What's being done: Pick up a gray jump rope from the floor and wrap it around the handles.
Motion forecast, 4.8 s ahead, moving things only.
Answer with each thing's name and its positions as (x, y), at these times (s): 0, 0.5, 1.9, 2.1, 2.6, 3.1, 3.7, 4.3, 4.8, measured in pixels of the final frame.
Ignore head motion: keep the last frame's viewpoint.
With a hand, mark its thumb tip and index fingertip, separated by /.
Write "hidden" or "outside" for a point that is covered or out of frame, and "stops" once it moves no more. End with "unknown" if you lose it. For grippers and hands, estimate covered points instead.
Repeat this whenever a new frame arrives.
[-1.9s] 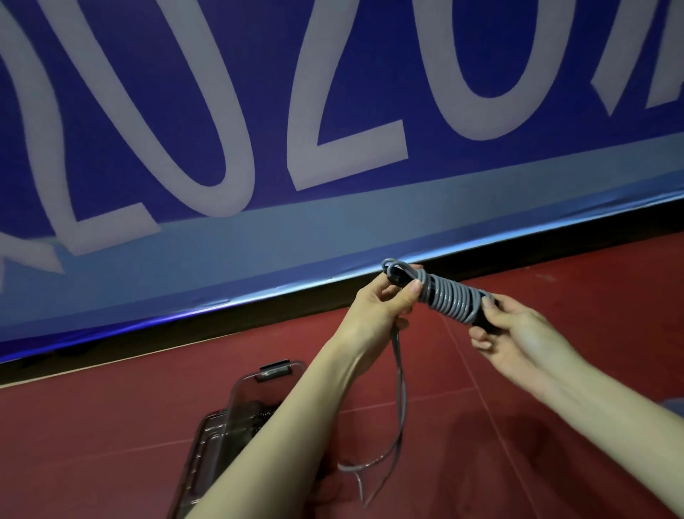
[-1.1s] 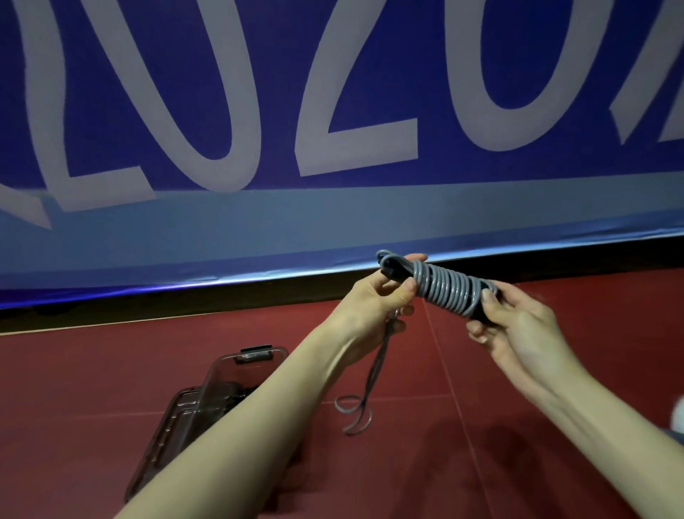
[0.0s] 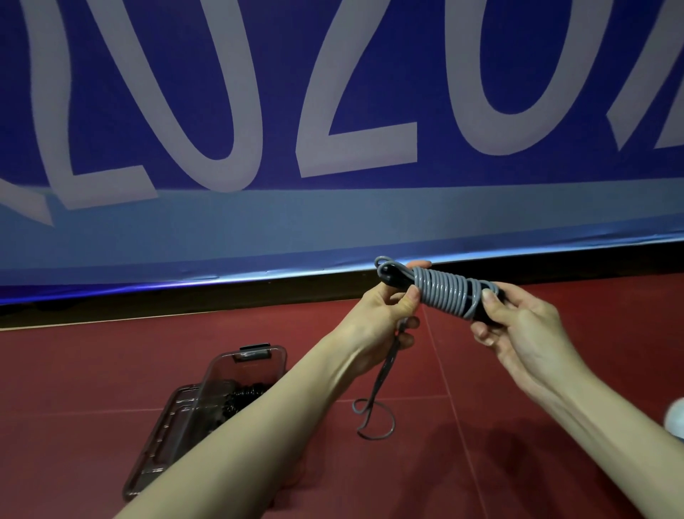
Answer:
gray jump rope with black handles: (441, 291) (443, 293) (449, 296) (451, 300) (446, 292) (448, 293) (453, 302) (440, 318) (465, 276)
left hand: (422, 287)/(435, 268) (422, 289)/(436, 269) (436, 294)/(445, 274) (437, 298)/(451, 276) (423, 292)/(424, 304) (424, 289)/(413, 332) (427, 313)/(413, 295) (420, 308)/(398, 328) (429, 287)/(444, 300)
right hand: (476, 293)/(465, 285) (478, 292)/(468, 286) (484, 291)/(475, 289) (480, 296)/(470, 298) (479, 288)/(475, 287) (479, 286)/(483, 278) (483, 290)/(481, 284) (481, 300)/(463, 292) (500, 279)/(488, 274)

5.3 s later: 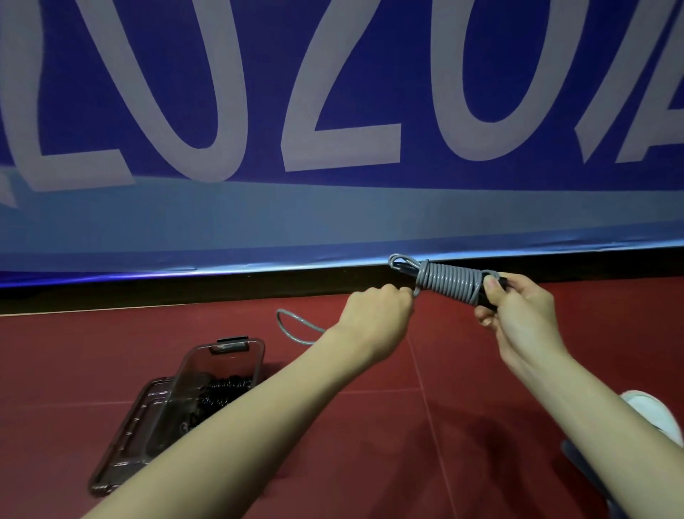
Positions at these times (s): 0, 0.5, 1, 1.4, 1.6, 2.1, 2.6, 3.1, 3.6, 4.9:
gray jump rope with black handles: (448, 280) (433, 287) (410, 305) (403, 309) (404, 313) (404, 315) (410, 312) (402, 315) (399, 316) (427, 291)
left hand: (405, 297)/(399, 292) (414, 294)/(400, 288) (385, 304)/(386, 296) (370, 307)/(383, 300) (369, 313)/(384, 305) (370, 317)/(386, 306) (380, 304)/(390, 302) (369, 317)/(383, 304) (367, 302)/(366, 317) (388, 318)/(375, 305)
right hand: (485, 277)/(481, 271) (466, 278)/(468, 274) (441, 289)/(436, 284) (438, 289)/(431, 286) (437, 292)/(430, 290) (437, 293)/(429, 294) (442, 289)/(435, 294) (436, 295)/(429, 297) (434, 295)/(425, 294) (458, 280)/(459, 276)

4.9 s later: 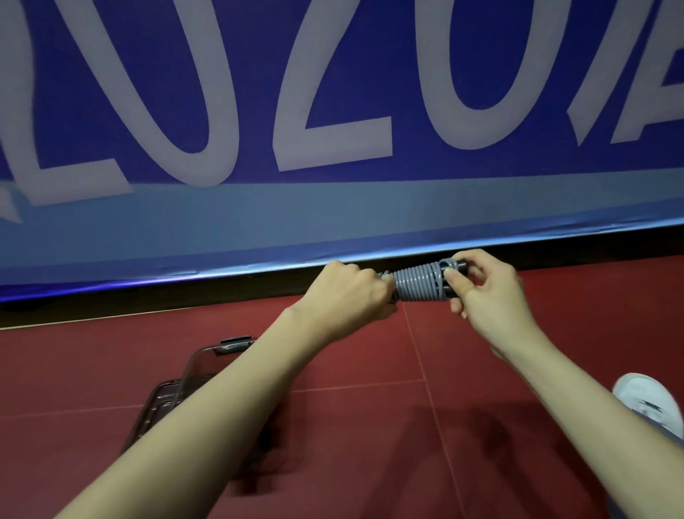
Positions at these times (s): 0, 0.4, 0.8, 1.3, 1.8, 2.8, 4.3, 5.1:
gray jump rope with black handles: (417, 282) (401, 309) (394, 302) (399, 288) (389, 290) (393, 316) (425, 296) (428, 297)
left hand: (380, 311)/(365, 298) (398, 319)/(370, 311) (394, 268)/(362, 306) (361, 283)/(375, 270) (344, 293)/(367, 276) (341, 309)/(355, 315) (383, 255)/(383, 256) (381, 251)/(386, 250)
right hand: (448, 270)/(448, 266) (431, 291)/(425, 288) (434, 289)/(411, 280) (433, 286)/(421, 281) (418, 296)/(418, 292) (399, 350)/(405, 311) (406, 312)/(406, 255) (424, 310)/(407, 268)

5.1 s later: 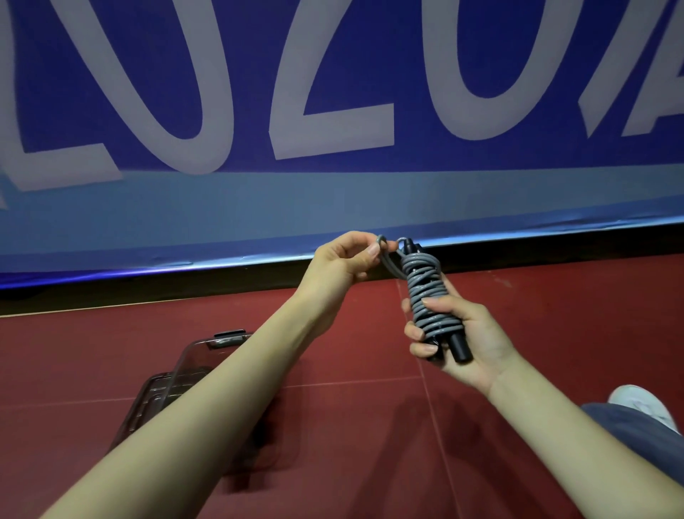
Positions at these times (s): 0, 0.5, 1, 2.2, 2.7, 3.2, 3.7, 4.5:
gray jump rope with black handles: (431, 297) (425, 301) (421, 308) (417, 312) stops
left hand: (380, 247)/(386, 245) (382, 256)/(385, 264) (376, 260)/(379, 267) (371, 268)/(373, 274) (365, 276)/(366, 282) (368, 277)/(367, 283) (369, 276)/(367, 283) (372, 271)/(372, 277)
right hand: (426, 312)/(408, 266) (410, 316)/(399, 266) (404, 323)/(391, 271) (401, 331)/(387, 270) (404, 339)/(386, 272) (404, 341)/(387, 271) (402, 342)/(386, 271) (406, 337)/(388, 268)

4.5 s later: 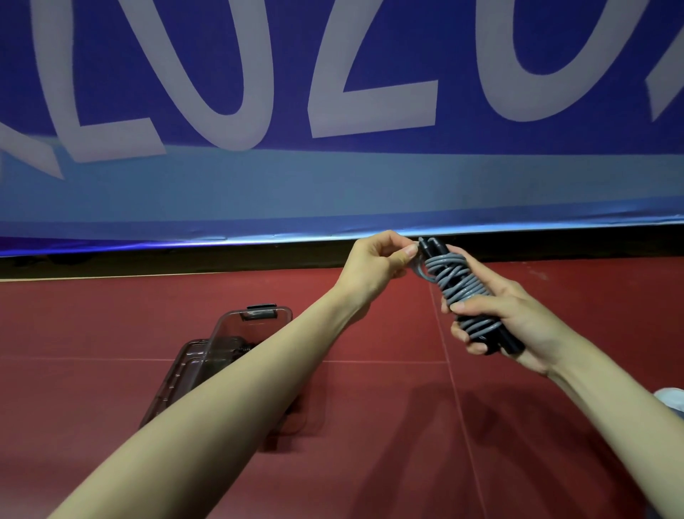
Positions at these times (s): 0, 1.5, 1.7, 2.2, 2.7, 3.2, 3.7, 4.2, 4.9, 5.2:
gray jump rope with black handles: (464, 294) (452, 287) (451, 291) (446, 296) (444, 299) (442, 298) (442, 298) (445, 296) (453, 293) (450, 300)
left hand: (413, 249)/(415, 255) (408, 250)/(412, 245) (403, 259)/(410, 247) (402, 261)/(418, 262) (387, 274)/(402, 260) (390, 269)/(410, 265) (387, 270)/(408, 263) (385, 275)/(408, 250) (413, 248)/(409, 252) (397, 237)/(395, 248)
right hand: (449, 314)/(433, 245) (446, 316)/(435, 241) (445, 321)/(430, 249) (440, 323)/(429, 255) (440, 326)/(423, 260) (436, 323)/(423, 256) (438, 326)/(426, 260) (435, 325)/(428, 257) (444, 322)/(440, 255) (448, 327)/(434, 261)

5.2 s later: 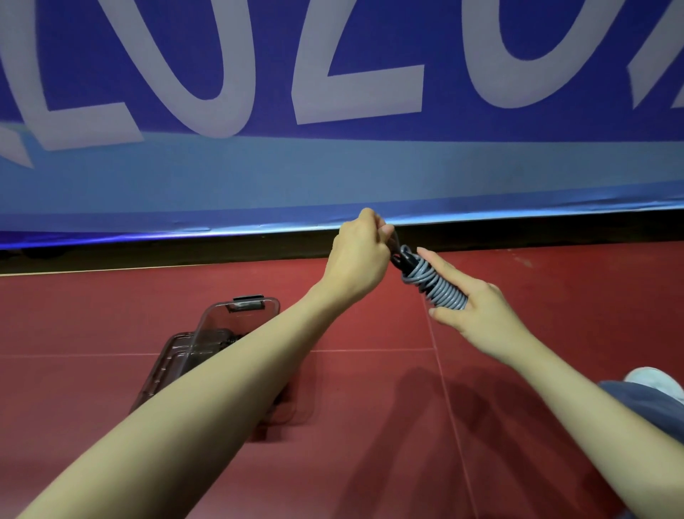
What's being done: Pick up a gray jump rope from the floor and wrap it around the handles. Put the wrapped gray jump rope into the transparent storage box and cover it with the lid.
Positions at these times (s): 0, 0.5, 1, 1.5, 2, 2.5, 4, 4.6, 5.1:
gray jump rope with black handles: (436, 286) (427, 290) (422, 293) (389, 309) (266, 315) (238, 358) (283, 353) stops
box lid with black handle: (173, 366) (173, 366) (173, 366) (173, 366) (173, 366) (173, 366) (173, 366) (173, 366) (138, 377)
left hand: (383, 223)/(381, 234) (356, 244)/(364, 255) (373, 251)/(370, 245) (361, 314)/(374, 280) (248, 328)/(253, 295) (212, 369)/(220, 344) (211, 362)/(221, 351) (111, 422)/(118, 402) (131, 434)/(124, 430)
right hand: (434, 313)/(421, 247) (424, 320)/(406, 256) (419, 314)/(431, 306) (382, 326)/(385, 318) (276, 323)/(281, 303) (255, 360)/(258, 336) (298, 333)/(283, 329) (200, 401)/(197, 388) (201, 422)/(207, 398)

